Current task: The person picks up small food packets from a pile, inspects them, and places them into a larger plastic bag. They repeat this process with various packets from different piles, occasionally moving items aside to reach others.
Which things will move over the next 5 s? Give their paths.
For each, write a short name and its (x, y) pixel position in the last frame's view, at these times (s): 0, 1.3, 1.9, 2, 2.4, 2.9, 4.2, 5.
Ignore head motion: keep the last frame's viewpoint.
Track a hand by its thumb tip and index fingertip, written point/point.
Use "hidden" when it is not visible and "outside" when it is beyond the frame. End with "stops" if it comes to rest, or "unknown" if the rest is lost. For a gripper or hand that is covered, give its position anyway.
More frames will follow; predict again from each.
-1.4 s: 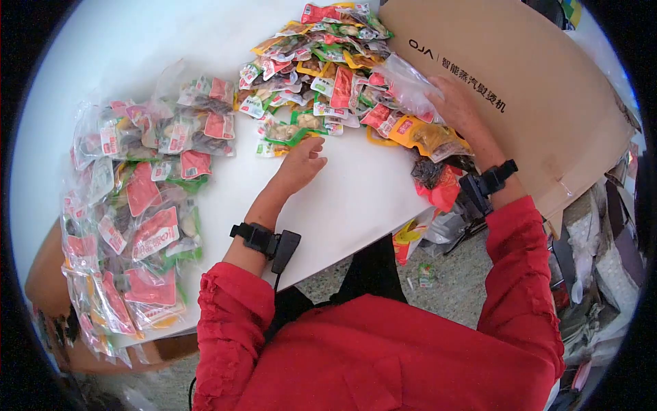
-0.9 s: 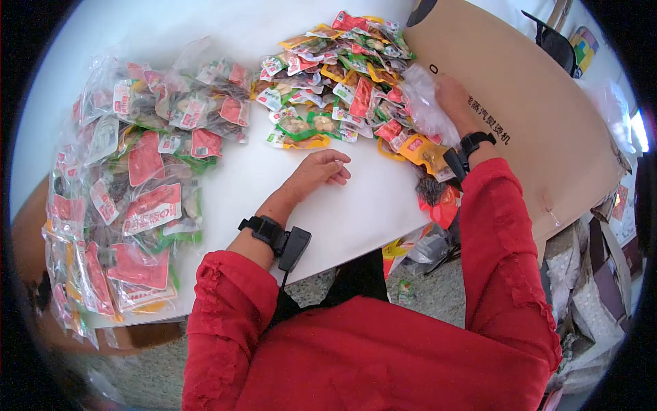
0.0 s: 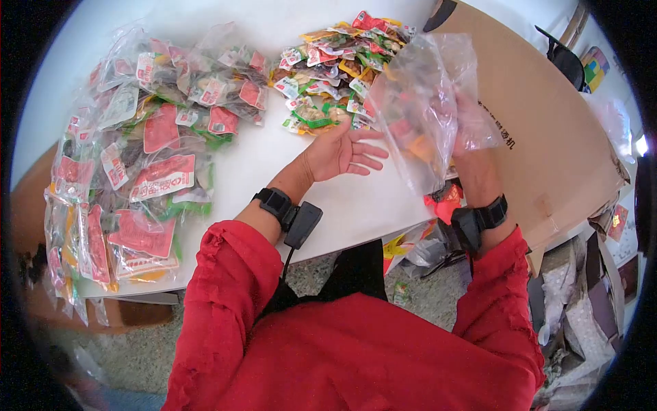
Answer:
clear zip bag: (423, 108) (445, 224) (445, 245) (445, 247) (433, 248) (428, 239) (370, 260) (359, 217)
left hand: (349, 114)/(380, 135) (420, 174)/(429, 163) (427, 185)/(466, 162) (427, 184)/(467, 157) (418, 197)/(456, 168) (425, 194)/(435, 186) (399, 200)/(406, 193) (362, 129)/(360, 125)
right hand: (453, 86)/(436, 80) (462, 177)/(444, 184) (453, 208)/(448, 214) (456, 200)/(449, 209) (436, 212)/(436, 215) (445, 203)/(445, 211) (424, 204)/(434, 196) (392, 161)/(382, 152)

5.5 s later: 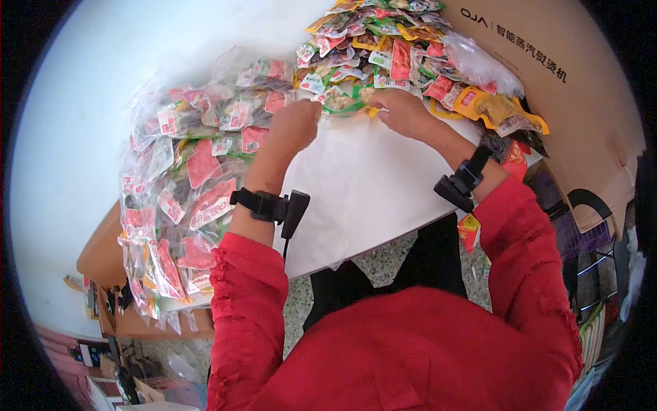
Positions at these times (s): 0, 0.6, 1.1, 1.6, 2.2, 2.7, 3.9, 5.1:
clear zip bag: (344, 185) (347, 188) (343, 185) (328, 185) (343, 191) stops
green-edged packet of pale food: (343, 99) (329, 93) (327, 86) (309, 89) (342, 99) (340, 101) (341, 91) (336, 79)
left hand: (311, 118)/(314, 117) (342, 126)/(342, 126) (323, 108)/(329, 116) (302, 103)/(307, 98) (346, 112)/(345, 103) (329, 103)/(335, 105) (344, 108)/(345, 103) (338, 110)/(336, 106)
right hand: (380, 112)/(374, 107) (338, 117)/(339, 89) (336, 104)/(336, 87) (318, 104)/(322, 92) (331, 85)/(332, 88) (335, 87)/(334, 93) (349, 73)/(342, 80) (355, 67)/(349, 73)

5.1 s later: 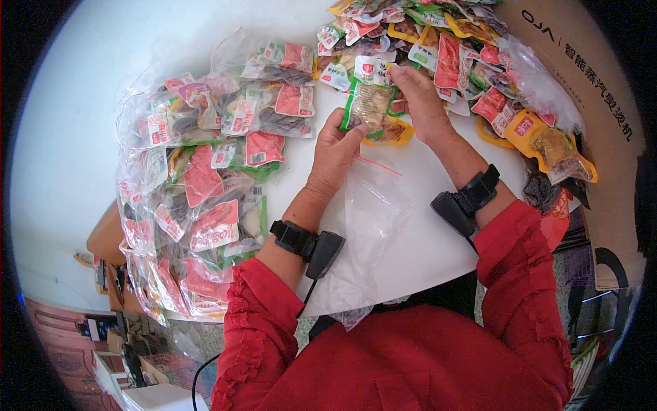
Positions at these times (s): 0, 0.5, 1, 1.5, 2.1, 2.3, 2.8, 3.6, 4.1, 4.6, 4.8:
green-edged packet of pale food: (370, 100) (380, 106) (377, 105) (369, 115) (366, 113) (368, 113) (369, 114) stops
left hand: (367, 128)/(364, 121) (376, 138)/(366, 127) (369, 124)/(374, 126) (378, 129)/(376, 113) (372, 126)/(370, 108) (379, 132)/(376, 114) (380, 135)/(377, 114) (376, 129)/(381, 115) (376, 129)/(381, 116) (384, 140)/(381, 120) (384, 139)/(381, 121)
right hand: (393, 69)/(384, 74) (386, 79)/(375, 85) (396, 67)/(373, 76) (377, 81)/(368, 87) (378, 82)/(381, 94) (380, 84)/(374, 88) (381, 82)/(374, 85) (387, 79)/(377, 84) stops

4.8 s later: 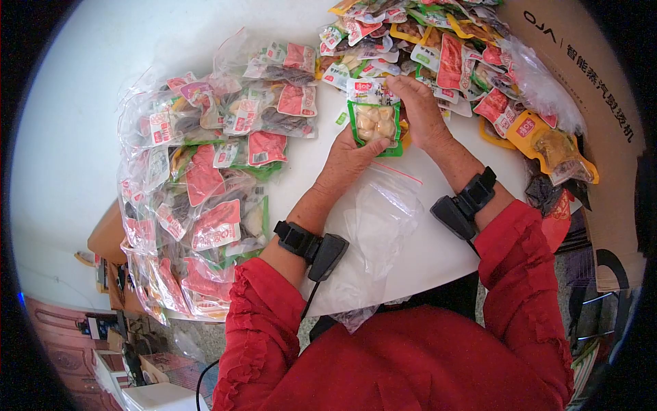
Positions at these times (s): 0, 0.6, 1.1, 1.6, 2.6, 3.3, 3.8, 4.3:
clear zip bag: (370, 238) (370, 236) (369, 236) (370, 239) (370, 241) (373, 237) (375, 234) (370, 222)
green-edged packet of pale food: (374, 118) (367, 113) (368, 113) (372, 115) (382, 121) (382, 121) (382, 111) (388, 105)
right hand: (392, 79)/(381, 82) (379, 89)/(373, 87) (389, 84)/(380, 82) (384, 83)/(379, 84) (379, 90)/(378, 86) (382, 86)/(379, 87) (387, 81)/(388, 78) (395, 71)/(397, 69)

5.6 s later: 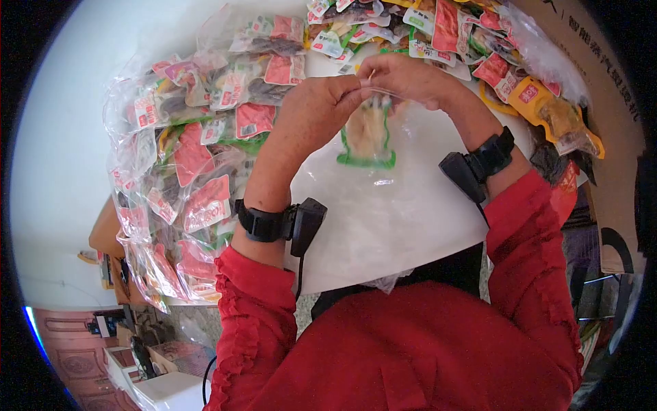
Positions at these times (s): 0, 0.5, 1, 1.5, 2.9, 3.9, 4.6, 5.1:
clear zip bag: (370, 180) (367, 201) (367, 199) (369, 204) stops
green-edged packet of pale food: (366, 128) (369, 194) stops
yellow-edged packet of chicken wing tips: (354, 72) (362, 86) (356, 79) (360, 66) (381, 77) (387, 73) stops
left hand: (364, 94)/(350, 98) (364, 105)/(352, 128) (357, 107)/(354, 112) (367, 84)/(358, 71) (373, 102)/(381, 96) (379, 106)/(383, 112) stops
right hand: (363, 77)/(361, 78) (367, 88)/(363, 62) (362, 92)/(362, 49) (369, 53)/(367, 55) (395, 27)/(379, 38) (400, 27)/(388, 33) stops

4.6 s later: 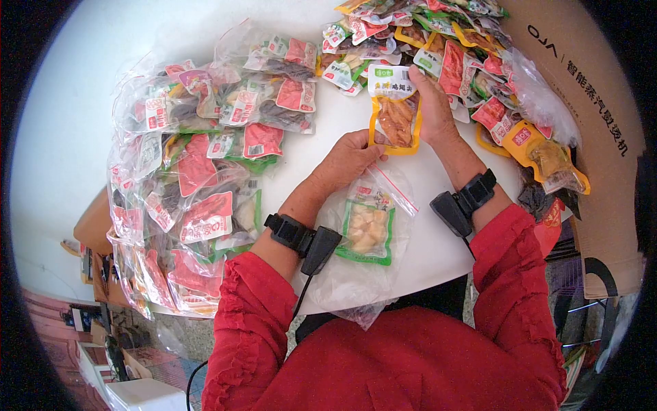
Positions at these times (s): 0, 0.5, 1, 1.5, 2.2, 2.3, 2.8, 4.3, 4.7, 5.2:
clear zip bag: (364, 236) (365, 236) (365, 236) (365, 235) (370, 232) (371, 233) (368, 234) (366, 236) (369, 234) (354, 224)
yellow-edged packet of chicken wing tips: (394, 111) (394, 111) (393, 110) (392, 105) (387, 103) (392, 108) (397, 99) (382, 100) (380, 101) (372, 135)
left hand: (382, 147)/(385, 147) (384, 146)/(386, 149) (382, 146)/(387, 145) (370, 128)/(379, 133) (378, 142)/(374, 107) (386, 150)/(386, 110) (375, 124)/(370, 123) (365, 122)/(362, 120) (362, 120)/(354, 117) (368, 144)/(358, 138)
right hand: (413, 69)/(399, 73) (413, 69)/(400, 74) (414, 69)/(401, 72) (418, 67)/(407, 69) (390, 76)/(381, 75) (387, 79)/(376, 82) (413, 66)/(381, 66) (413, 68)/(389, 69) (396, 84)/(396, 82) (383, 109)/(369, 91)

